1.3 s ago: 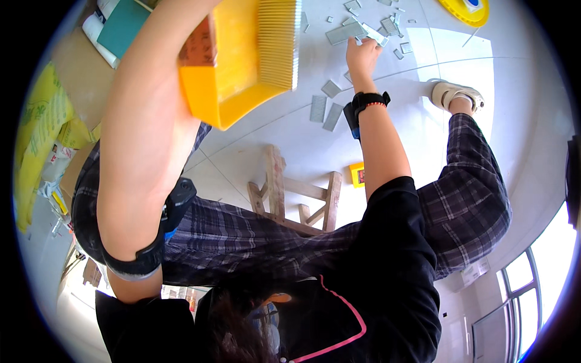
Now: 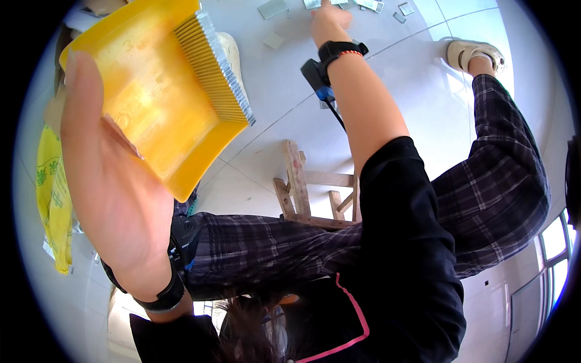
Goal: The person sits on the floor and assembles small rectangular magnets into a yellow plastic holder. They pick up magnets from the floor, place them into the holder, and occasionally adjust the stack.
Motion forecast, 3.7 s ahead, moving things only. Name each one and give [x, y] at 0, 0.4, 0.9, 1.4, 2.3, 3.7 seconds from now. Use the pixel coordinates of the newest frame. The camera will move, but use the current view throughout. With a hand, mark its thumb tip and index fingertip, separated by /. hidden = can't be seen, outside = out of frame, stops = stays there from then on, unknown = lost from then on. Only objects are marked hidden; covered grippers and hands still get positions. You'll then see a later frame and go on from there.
yellow plastic dustpan: [159, 95] [160, 83] [177, 81] [172, 50] [163, 81] [140, 111]
long rectangular glass piece: [318, 3] [313, 5] [293, 59] [295, 64] stops
small rectangular glass piece: hidden hidden hidden hidden [405, 109] [364, 178]
left hand: [62, 85]/[135, 38] [65, 78]/[133, 38] [90, 46]/[153, 22] outside unknown
right hand: [320, 3]/[321, 8] [315, 1]/[318, 7] [321, 54]/[324, 53] outside [386, 72]/[396, 73] [325, 91]/[339, 82]

